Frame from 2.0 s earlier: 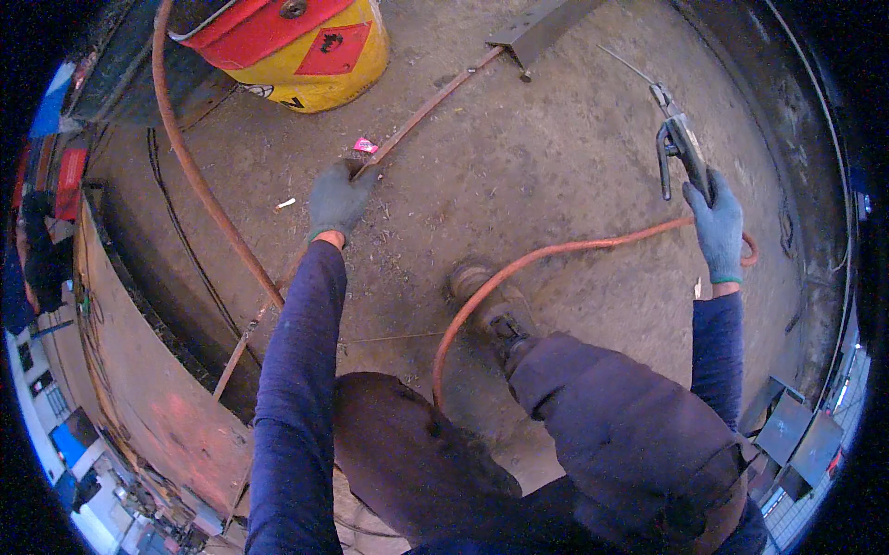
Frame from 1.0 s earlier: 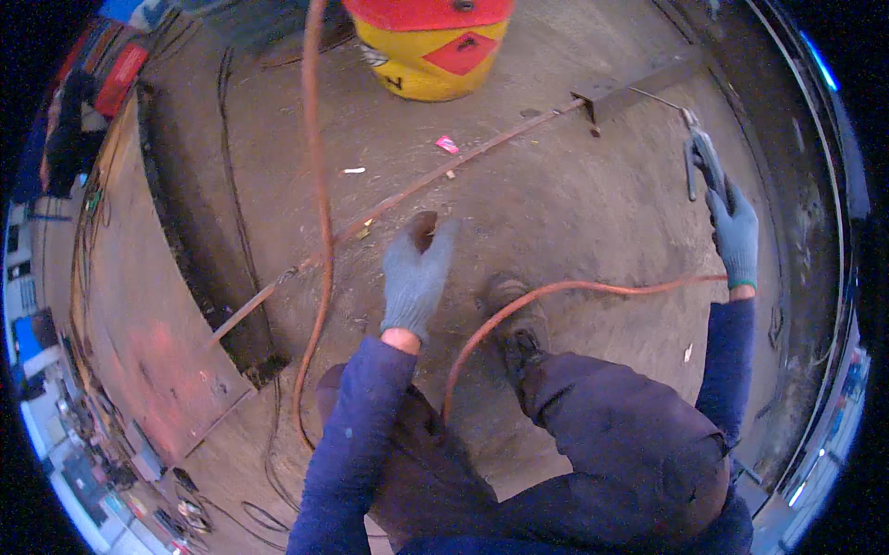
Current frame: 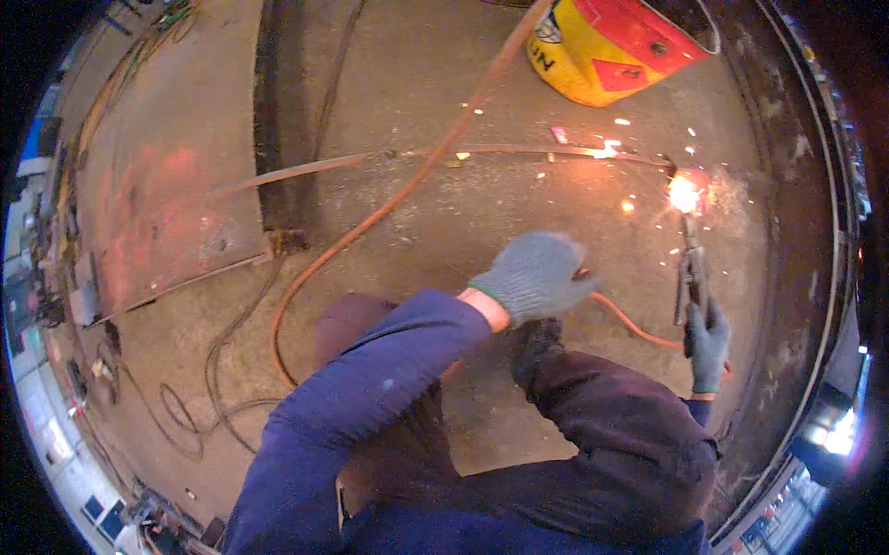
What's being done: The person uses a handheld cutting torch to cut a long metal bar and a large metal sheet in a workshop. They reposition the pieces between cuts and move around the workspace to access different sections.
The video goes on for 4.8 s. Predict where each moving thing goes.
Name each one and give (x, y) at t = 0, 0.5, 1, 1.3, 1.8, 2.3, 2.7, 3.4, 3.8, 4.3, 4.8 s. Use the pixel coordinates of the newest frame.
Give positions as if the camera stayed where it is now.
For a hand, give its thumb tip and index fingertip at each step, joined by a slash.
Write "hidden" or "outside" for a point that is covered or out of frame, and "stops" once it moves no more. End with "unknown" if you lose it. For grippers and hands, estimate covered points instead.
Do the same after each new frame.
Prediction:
welding electrode holder (torch): (693, 277) (675, 294) (710, 253) (746, 179) (293, 207) (282, 174) (292, 187) hidden hidden hidden hidden
orange welding cable: (625, 322) (278, 321) (290, 293) (263, 322) (222, 360) (281, 422) (262, 464) (152, 546) hidden hidden hidden
left hand: (594, 277)/(571, 268) (569, 293)/(551, 281) (568, 272)/(558, 262) (557, 244)/(548, 235) (275, 460)/(295, 445) outside outside outside outside (175, 550)/outside (70, 473)/(75, 475)
right hand: (695, 304)/(696, 298) (669, 298)/(677, 279) (707, 284)/(708, 270) (749, 228)/(739, 200) (322, 236)/(326, 189) (304, 192)/(325, 177) (338, 228)/(369, 189) unknown

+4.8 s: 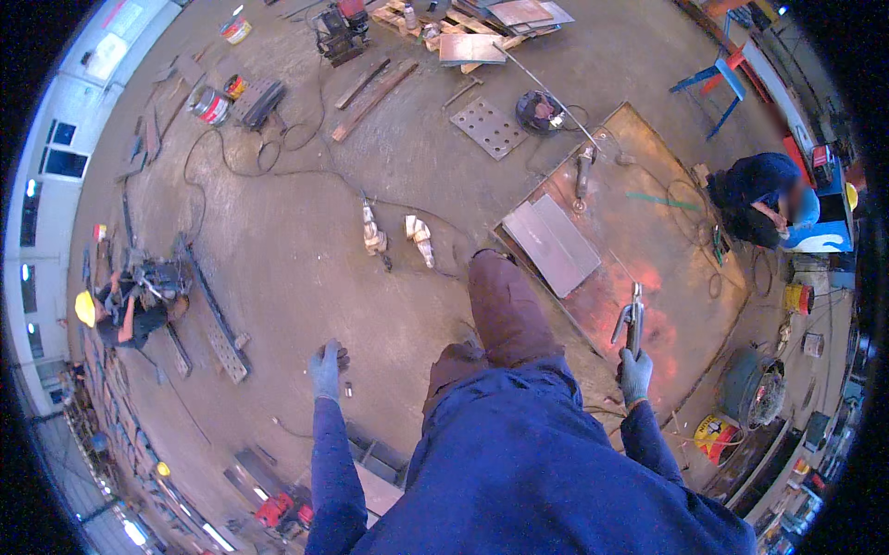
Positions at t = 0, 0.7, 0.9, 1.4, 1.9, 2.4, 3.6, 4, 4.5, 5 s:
welding electrode holder (torch): (633, 323) (587, 160) (556, 134) (420, 76) (414, 8) (214, 31) (478, 69) (484, 56) (497, 49) (490, 49)
orange welding cable: (662, 390) (615, 214) (583, 149) (486, 98) (485, 6) (382, 26) (517, 67) (478, 65) (453, 83) (450, 85)
left hand: (334, 342)/(342, 350) (351, 114)/(338, 123) (352, 52)/(340, 56) (365, 62)/(374, 68) (423, 70)/(411, 84) (504, 78)/(493, 78) (351, 46)/(343, 58) (424, 54)/(420, 62) (445, 73)/(446, 70) (445, 72)/(444, 68)
right hand: (623, 349)/(624, 355) (575, 169)/(582, 186) (533, 129)/(534, 147) (399, 63)/(396, 77) outside/(389, 7) (225, 23)/(242, 33) (464, 69)/(470, 77) (470, 58)/(470, 62) (489, 52)/(498, 54) (482, 53)/(493, 55)

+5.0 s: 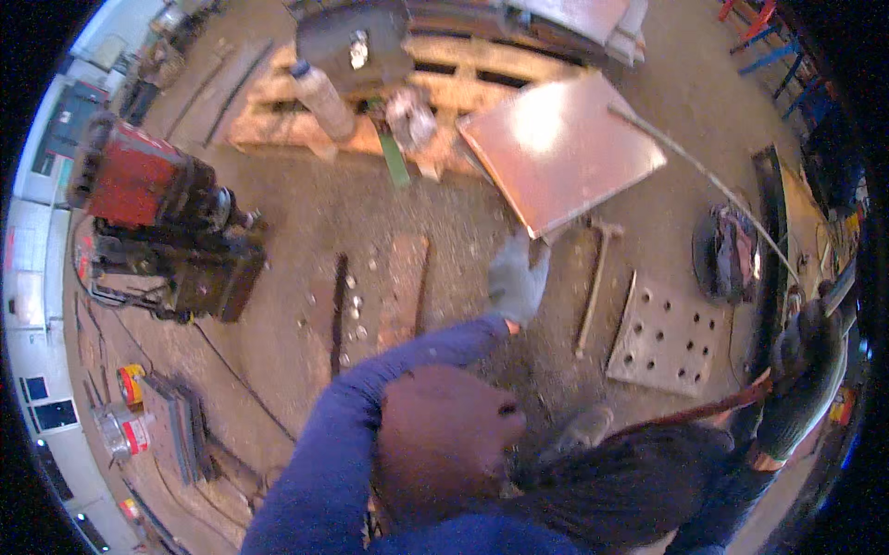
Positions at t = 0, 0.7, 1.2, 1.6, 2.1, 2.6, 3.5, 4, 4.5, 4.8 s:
welding electrode holder (torch): (833, 294) (669, 121) (674, 126) (701, 133) (799, 213) (776, 227) (698, 267) (688, 149) (631, 258) (598, 331)
orange welding cable: (702, 411) (645, 312) (655, 313) (653, 316) (647, 362) (671, 366) (647, 413) (662, 349) (657, 365) (583, 410)
dark welding face shield with window: (356, 46) (356, 46) (356, 46) (356, 46) (360, 39) (463, 123) (337, 303) (320, 295) (302, 268) (323, 238)
left hand: (545, 252)/(526, 234) (525, 240)/(517, 240) (533, 240)/(527, 235) (450, 120)/(428, 121) (378, 85)/(376, 86) (370, 127)/(369, 141) (291, 283)/(267, 242) (259, 288)/(248, 285) (237, 281)/(236, 282) (267, 246)/(270, 250)
right hand: (818, 312)/(813, 287) (659, 146)/(667, 151) (655, 149)/(667, 152) (684, 153)/(690, 148) (776, 232)/(784, 205) (781, 222)/(780, 192) (727, 318)/(723, 253) (716, 223)/(704, 190) (650, 291)/(648, 266) (613, 372)/(634, 355)

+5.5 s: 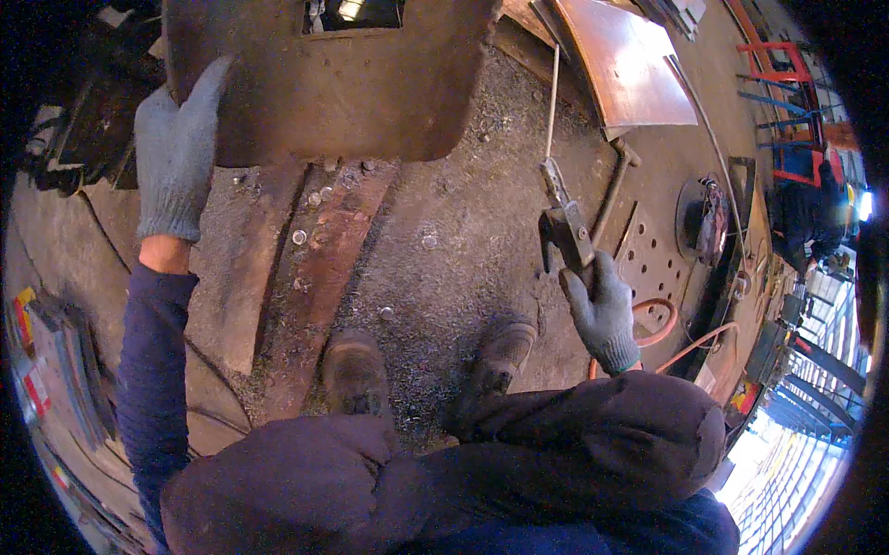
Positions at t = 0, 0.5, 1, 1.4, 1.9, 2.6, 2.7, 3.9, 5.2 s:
welding electrode holder (torch): (568, 233) (573, 227) (577, 257) (576, 255) (582, 261) (744, 403) (734, 408) (734, 390) (733, 373)
orange welding cable: (667, 319) (668, 317) (666, 315) (665, 316) (664, 317) (640, 377) (633, 378) (618, 389) (621, 388)
dark welding face shield with window: (333, 62) (431, 76) (539, 109) (557, 114) (569, 108) (700, 155) (693, 169) (693, 249) (696, 277)
left hand: (229, 62)/(226, 77) (312, 53)/(301, 68) (404, 66)/(365, 85) (380, 95)/(391, 61) (403, 57)/(398, 52) (682, 113)/(660, 100) (681, 130)/(659, 113) (669, 213)/(657, 201) (660, 231)/(640, 222)
right hand: (568, 276)/(587, 268) (569, 268)/(585, 264) (570, 265)/(583, 265) (569, 266)/(581, 258) (571, 270)/(587, 255) (738, 403)/(733, 407) (731, 407)/(726, 409) (735, 389)/(729, 390) (735, 377)/(727, 386)

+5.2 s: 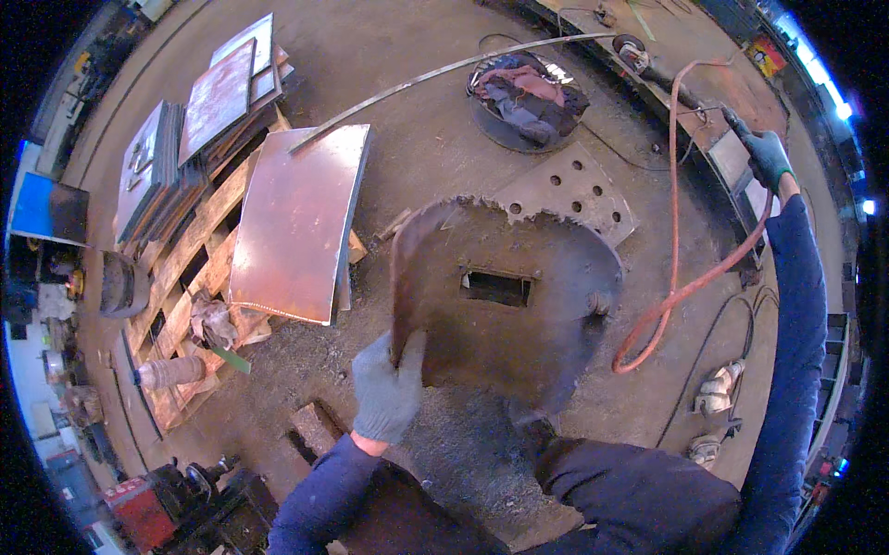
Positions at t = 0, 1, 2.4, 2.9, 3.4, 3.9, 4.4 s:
welding electrode holder (torch): (740, 129) (460, 62) (732, 197) hidden (780, 125) (762, 121) hidden
orange welding cable: (671, 300) (590, 312) (727, 58) (801, 125) (743, 186) (723, 195) hidden
dark welding face shield with window: (500, 298) (457, 340) (424, 310) (324, 478) outside hidden (281, 488)
left hand: (424, 334)/(417, 337) (392, 361)/(385, 349) (372, 358)/(364, 364) (276, 546)/(288, 528) unknown
right hand: (746, 130)/(752, 147) (494, 78)/(482, 42) (748, 251)/(735, 235) unknown

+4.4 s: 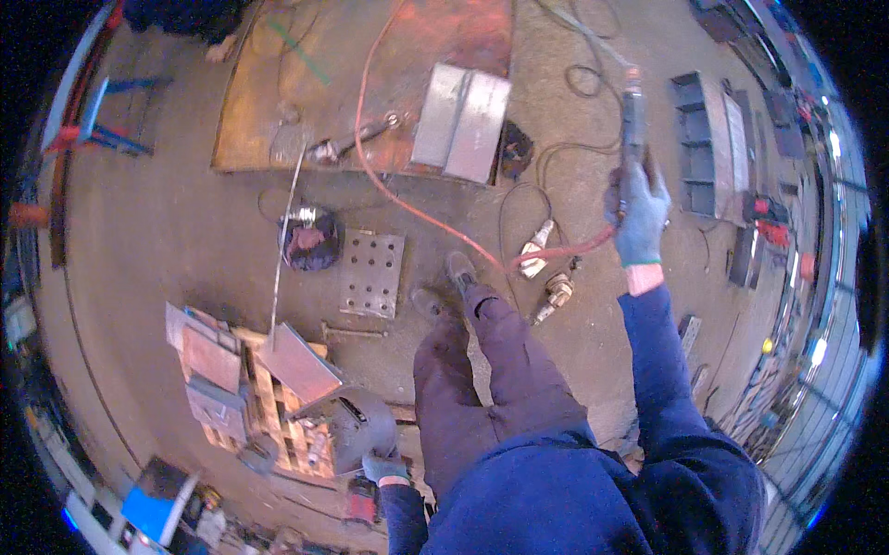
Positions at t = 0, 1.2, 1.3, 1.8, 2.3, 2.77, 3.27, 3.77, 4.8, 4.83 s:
welding electrode holder (torch): (632, 132) hidden hidden hidden outside outside outside outside outside outside
orange welding cable: (444, 229) (752, 123) (749, 117) outside outside outside outside outside outside outside
dark welding face shield with window: (350, 430) (432, 53) (422, 49) outside outside outside outside outside outside outside
left hand: (376, 444)/(377, 440) (477, 75)/(485, 71) (463, 65)/(470, 62) outside outside outside outside outside outside outside

